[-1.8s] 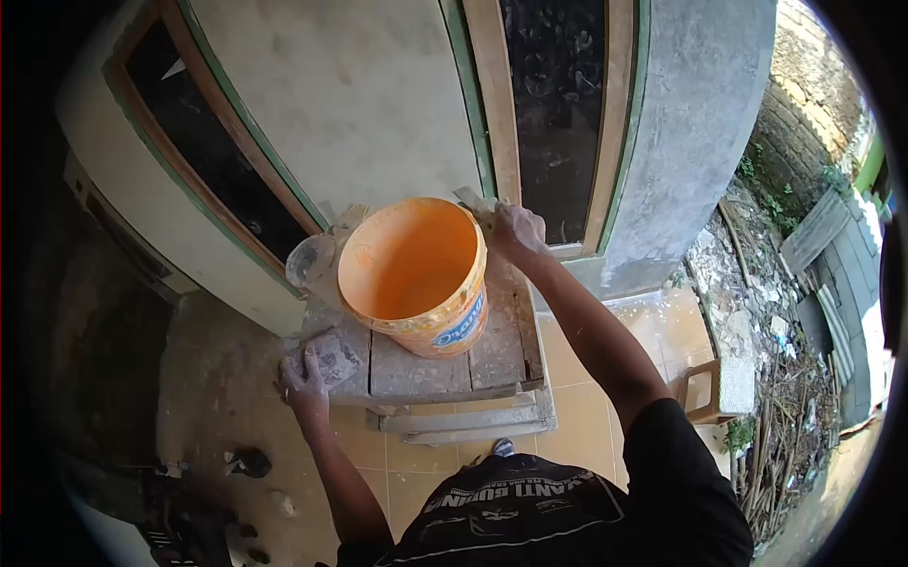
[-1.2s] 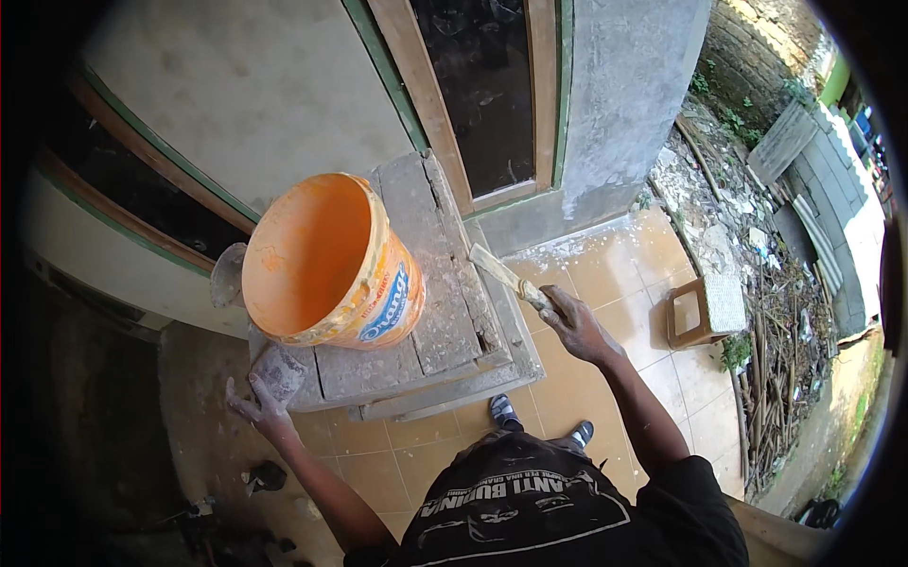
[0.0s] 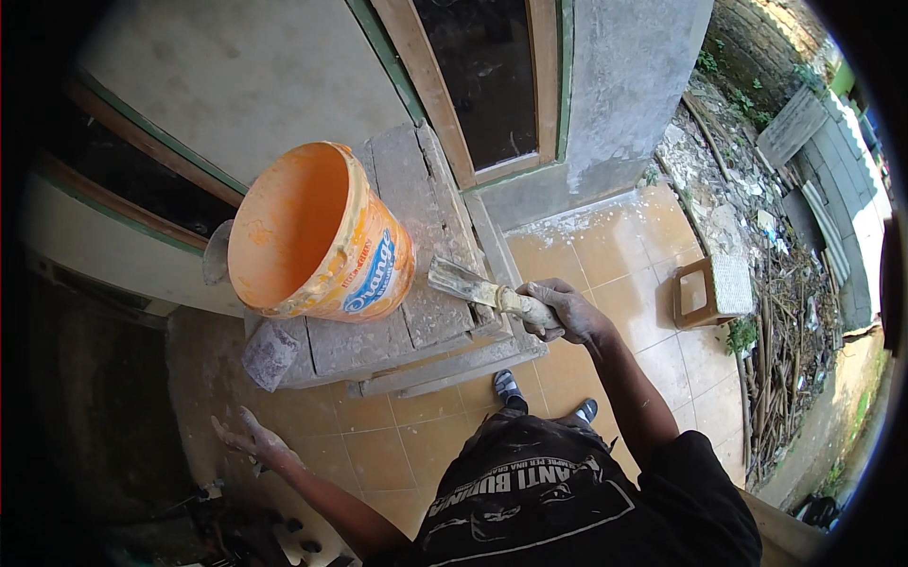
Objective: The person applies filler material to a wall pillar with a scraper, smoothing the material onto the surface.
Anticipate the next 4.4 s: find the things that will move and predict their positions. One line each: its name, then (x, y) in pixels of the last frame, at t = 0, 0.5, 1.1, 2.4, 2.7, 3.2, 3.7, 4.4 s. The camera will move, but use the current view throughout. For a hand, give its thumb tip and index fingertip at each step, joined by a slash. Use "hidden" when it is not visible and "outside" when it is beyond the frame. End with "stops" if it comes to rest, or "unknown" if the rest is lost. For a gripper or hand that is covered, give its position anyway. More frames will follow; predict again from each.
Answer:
metal scraper with filler-crusted handle: (492, 295) (589, 339) hidden (696, 258) (680, 153) (593, 8) outside outside
left hand: (238, 408)/(213, 417) (230, 421)/(207, 427) (615, 366)/(598, 332) (643, 134)/(639, 129) (640, 105)/(636, 111) outside/(605, 12) outside/(590, 5) outside/(588, 2)
right hand: (532, 282)/(515, 302) (615, 335)/(604, 348) (657, 452)/(654, 457) (687, 278)/(694, 275) (683, 172)/(684, 170) (606, 28)/(598, 28) (594, 10)/(594, 7) (591, 8)/(595, 5)

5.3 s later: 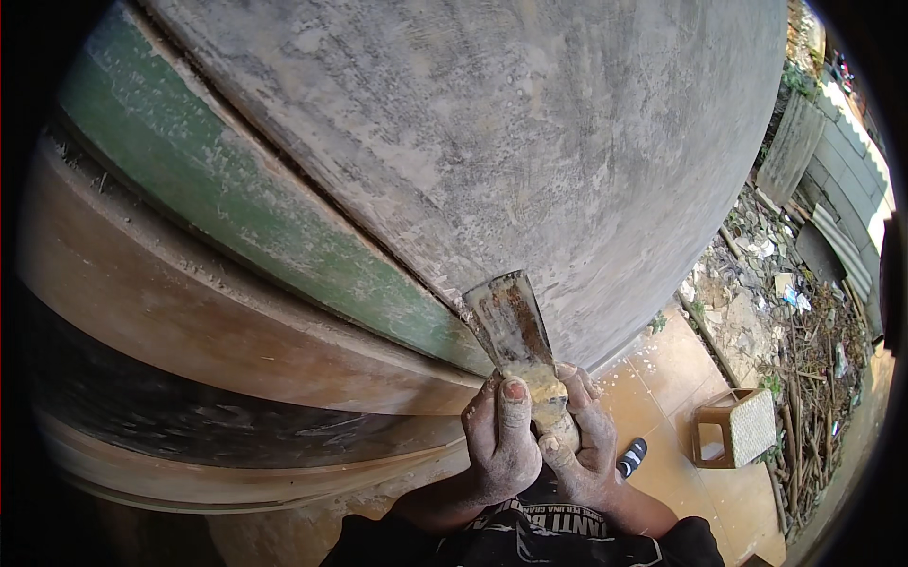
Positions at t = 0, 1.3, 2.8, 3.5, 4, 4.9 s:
metal scraper with filler-crusted handle: (522, 354) (529, 304) (543, 359) (537, 350) (660, 318) (537, 388)
right hand: (539, 440)/(554, 369) (558, 429)/(555, 388) (576, 430)/(567, 406) (567, 425)/(560, 402) (664, 357)/(650, 384) (566, 439)/(560, 425)

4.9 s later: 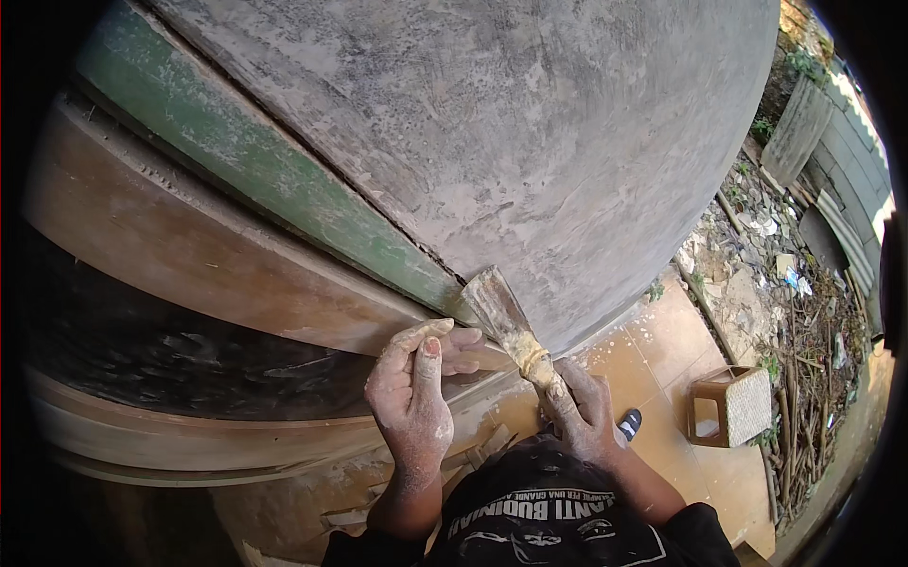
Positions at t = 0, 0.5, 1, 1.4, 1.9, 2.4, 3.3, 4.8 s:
metal scraper with filler-crusted handle: (516, 336) (507, 342) (534, 333) (527, 339) (510, 321) (507, 316) (508, 311) (714, 280)
left hand: (432, 337)/(446, 327) (437, 351)/(428, 309) (445, 358)/(462, 314) (437, 363)/(473, 341) (486, 331)/(479, 323) (481, 325)/(472, 316) (475, 309)/(468, 299) (467, 333)/(377, 331)
right hand: (547, 393)/(541, 378) (544, 400)/(543, 376) (562, 397)/(559, 373) (556, 394)/(556, 369) (538, 376)/(536, 354) (532, 376)/(533, 349) (517, 369)/(530, 341) (729, 336)/(702, 326)

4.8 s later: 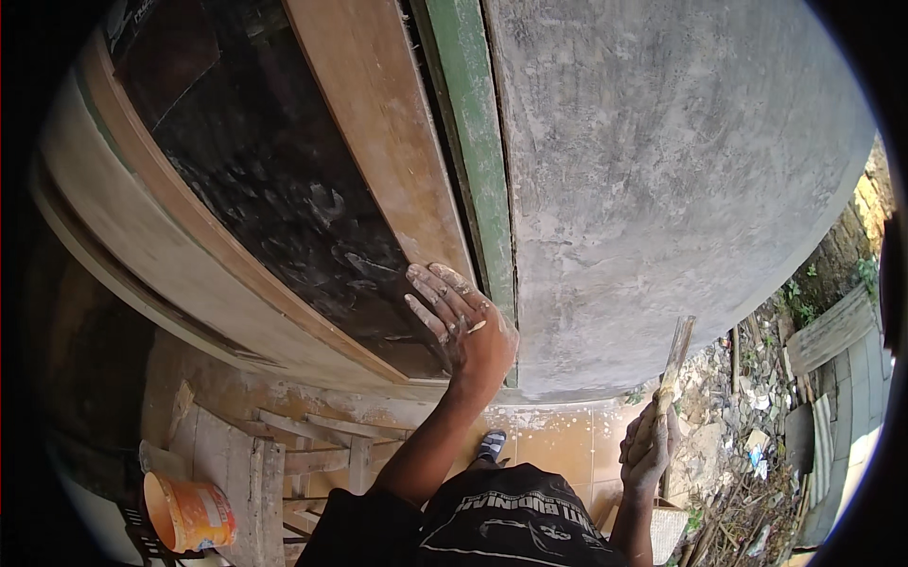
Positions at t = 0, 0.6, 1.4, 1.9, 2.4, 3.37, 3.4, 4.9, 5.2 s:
metal scraper with filler-crusted handle: (672, 371) (741, 435) (797, 326) (777, 291) (786, 278) (785, 274) (785, 275) (786, 263) (784, 262)
left hand: (490, 311)/(437, 272) (558, 401)/(543, 405) (758, 340)/(752, 353) (779, 327)/(762, 320) (782, 327)/(763, 324) (789, 320)/(775, 320) (789, 321)/(776, 320) (794, 311)/(779, 297) (793, 312)/(777, 296)
right hand: (663, 416)/(648, 402) (735, 467)/(719, 459) (791, 343)/(777, 338) (783, 326)/(780, 307) (817, 306)/(818, 301) (802, 289)/(805, 297) (802, 290)/(804, 298) (805, 295)/(797, 286) (807, 295)/(802, 283)

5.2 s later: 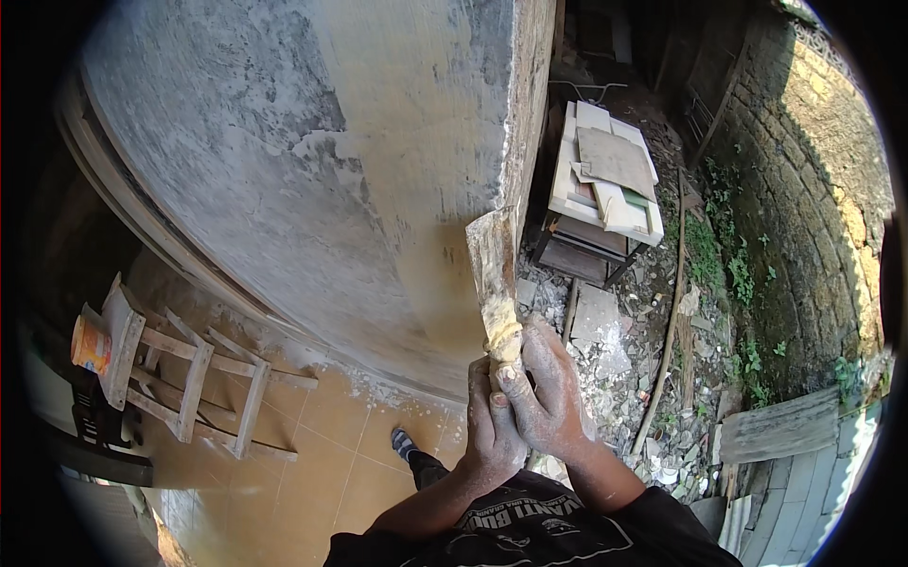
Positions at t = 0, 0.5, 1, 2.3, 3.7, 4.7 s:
metal scraper with filler-crusted handle: (497, 295) (501, 258) (507, 290) (500, 272) (496, 220) (487, 268)
left hand: (510, 389)/(496, 350) (495, 381)/(490, 334) (467, 381)/(495, 350) (438, 381)/(462, 369) (440, 343)/(479, 318) (441, 353)/(479, 320)
right hand: (503, 372)/(510, 346) (502, 354)/(504, 316) (479, 378)/(495, 342) (446, 393)/(445, 350) (457, 361)/(450, 326) (457, 343)/(438, 322)

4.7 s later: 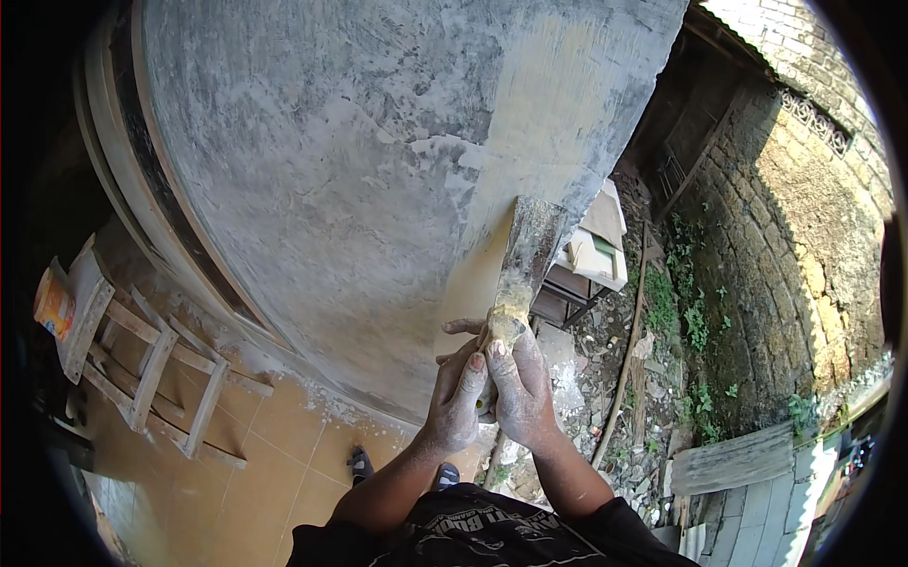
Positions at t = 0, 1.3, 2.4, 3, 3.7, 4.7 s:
metal scraper with filler-crusted handle: (519, 283) (525, 256) (579, 341) (503, 264) (511, 237) (512, 222)
left hand: (472, 354)/(499, 330) (471, 340)/(491, 317) (540, 387)/(539, 373) (455, 343)/(489, 325) (453, 320)/(486, 317) (448, 310)/(483, 309)
right hand: (494, 344)/(472, 327) (490, 334)/(479, 316) (549, 380)/(533, 374) (476, 339)/(473, 325) (481, 307)/(468, 313) (475, 297)/(469, 293)

